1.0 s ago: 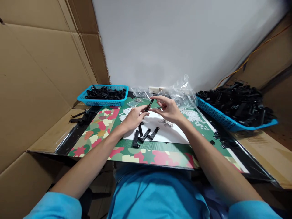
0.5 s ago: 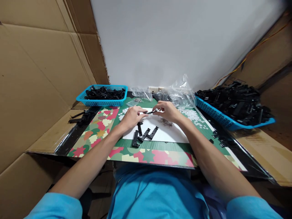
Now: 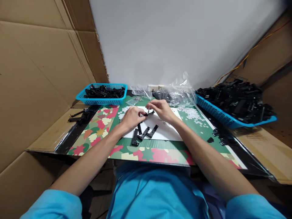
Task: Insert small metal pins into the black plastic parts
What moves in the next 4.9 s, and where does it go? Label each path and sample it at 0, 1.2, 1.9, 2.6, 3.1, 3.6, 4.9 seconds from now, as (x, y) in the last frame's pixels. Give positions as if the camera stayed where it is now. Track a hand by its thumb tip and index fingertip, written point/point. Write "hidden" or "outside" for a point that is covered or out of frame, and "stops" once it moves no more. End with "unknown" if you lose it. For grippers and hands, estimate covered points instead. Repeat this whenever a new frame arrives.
black plastic lever part: (149, 113) (148, 114) (147, 114) (146, 115) (152, 109) (152, 104) hidden
left hand: (147, 116)/(147, 116) (146, 116)/(147, 117) (145, 116)/(147, 119) (145, 116)/(144, 120) (147, 112)/(147, 111) (147, 107)/(146, 105) (149, 116)/(152, 116)
right hand: (148, 104)/(147, 109) (147, 106)/(148, 111) (148, 106)/(148, 112) (148, 107)/(149, 112) (160, 96)/(158, 100) (158, 102)/(157, 101) (258, 147)/(260, 150)

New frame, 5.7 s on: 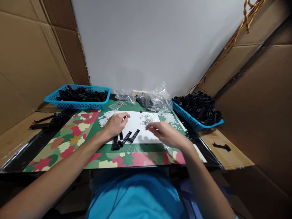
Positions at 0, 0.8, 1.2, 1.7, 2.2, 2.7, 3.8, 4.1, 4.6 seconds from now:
black plastic lever part: (134, 136) (140, 124) (130, 115) (131, 117) (131, 119) stops
left hand: (128, 118)/(131, 118) (139, 125)/(139, 121) (131, 117)/(131, 113) (131, 119)/(133, 116) (133, 121)/(134, 118) stops
right hand: (150, 129)/(147, 132) (146, 122)/(147, 123) (141, 122)/(143, 122) (141, 122)/(141, 123) (142, 125)/(141, 125) (141, 119)/(141, 122) (143, 123)/(141, 125) (143, 122)/(141, 123) (144, 123)/(144, 124)

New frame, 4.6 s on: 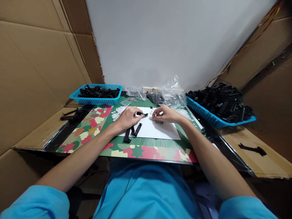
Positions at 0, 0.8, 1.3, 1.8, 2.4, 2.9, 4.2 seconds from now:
left hand: (142, 116)/(143, 114) (143, 110)/(144, 111) (141, 105)/(147, 107) (143, 107)/(144, 109) (144, 108)/(144, 109) (145, 108)/(145, 110) (142, 119)/(142, 118)
right hand: (153, 118)/(154, 119) (152, 114)/(153, 114) (148, 110)/(148, 111) (148, 109)/(149, 109) (145, 109)/(146, 109) (144, 109)/(146, 111) (145, 105)/(146, 110)

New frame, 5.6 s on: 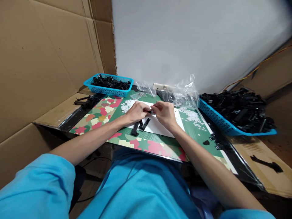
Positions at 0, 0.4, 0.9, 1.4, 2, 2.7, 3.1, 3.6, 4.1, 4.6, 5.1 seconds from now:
black plastic lever part: (150, 113) (152, 104) (141, 92) (142, 99) (151, 108) stops
left hand: (149, 113)/(147, 115) (150, 106)/(150, 104) (142, 93)/(141, 90) (147, 101)/(146, 97) (152, 112)/(153, 109) (151, 111)/(151, 108) (150, 110)/(150, 107) stops
right hand: (153, 106)/(153, 109) (159, 97)/(158, 100) (143, 108)/(145, 109) (150, 106)/(151, 107) (154, 108)/(156, 109) (153, 107)/(155, 108) (154, 107)/(156, 110) (154, 107)/(155, 109) (156, 107)/(155, 108) (155, 106)/(156, 112) (160, 98)/(158, 106)

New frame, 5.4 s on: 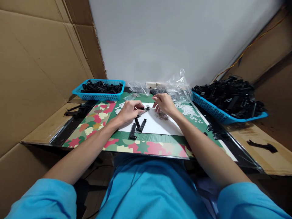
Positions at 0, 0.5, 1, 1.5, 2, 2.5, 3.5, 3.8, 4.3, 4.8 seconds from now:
black plastic lever part: (144, 109) (144, 109) (144, 109) (145, 109) (145, 109) (147, 100) (262, 136) (258, 138) (262, 139) (261, 139)
left hand: (144, 111)/(144, 109) (144, 112)/(144, 111) (143, 113)/(144, 111) (143, 112)/(143, 110) (143, 111)/(141, 109) (144, 100)/(141, 98) (151, 104)/(151, 105) (150, 105)/(150, 105) (151, 106)/(151, 106) (144, 104)/(144, 105)
right hand: (153, 96)/(152, 100) (152, 99)/(152, 103) (150, 97)/(152, 102) (149, 97)/(151, 103) (148, 99)/(150, 104) (157, 91)/(155, 97) (268, 132)/(267, 138) (263, 138)/(259, 139) (258, 143)/(253, 140) (267, 134)/(252, 121)

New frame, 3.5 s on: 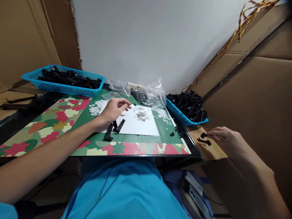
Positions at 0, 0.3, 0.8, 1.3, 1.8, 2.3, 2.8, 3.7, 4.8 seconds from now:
black plastic lever part: (120, 126) (120, 126) (120, 126) (120, 126) (120, 126) (130, 110) (124, 106) (125, 107) (129, 112)
left hand: (131, 105)/(131, 106) (130, 105)/(130, 106) (131, 107)/(131, 107) (124, 105)/(124, 105) (126, 104)/(124, 107) (131, 112)/(133, 110) (123, 103)/(123, 105) (127, 100)/(128, 107) (130, 99)/(128, 107)
right hand: (208, 132)/(208, 136) (205, 136)/(204, 137) (203, 140)/(201, 138) (207, 133)/(201, 125) (124, 122)/(120, 122) (136, 110)/(137, 111) (134, 115)/(134, 116) (135, 108)/(134, 109) (126, 105)/(126, 106)

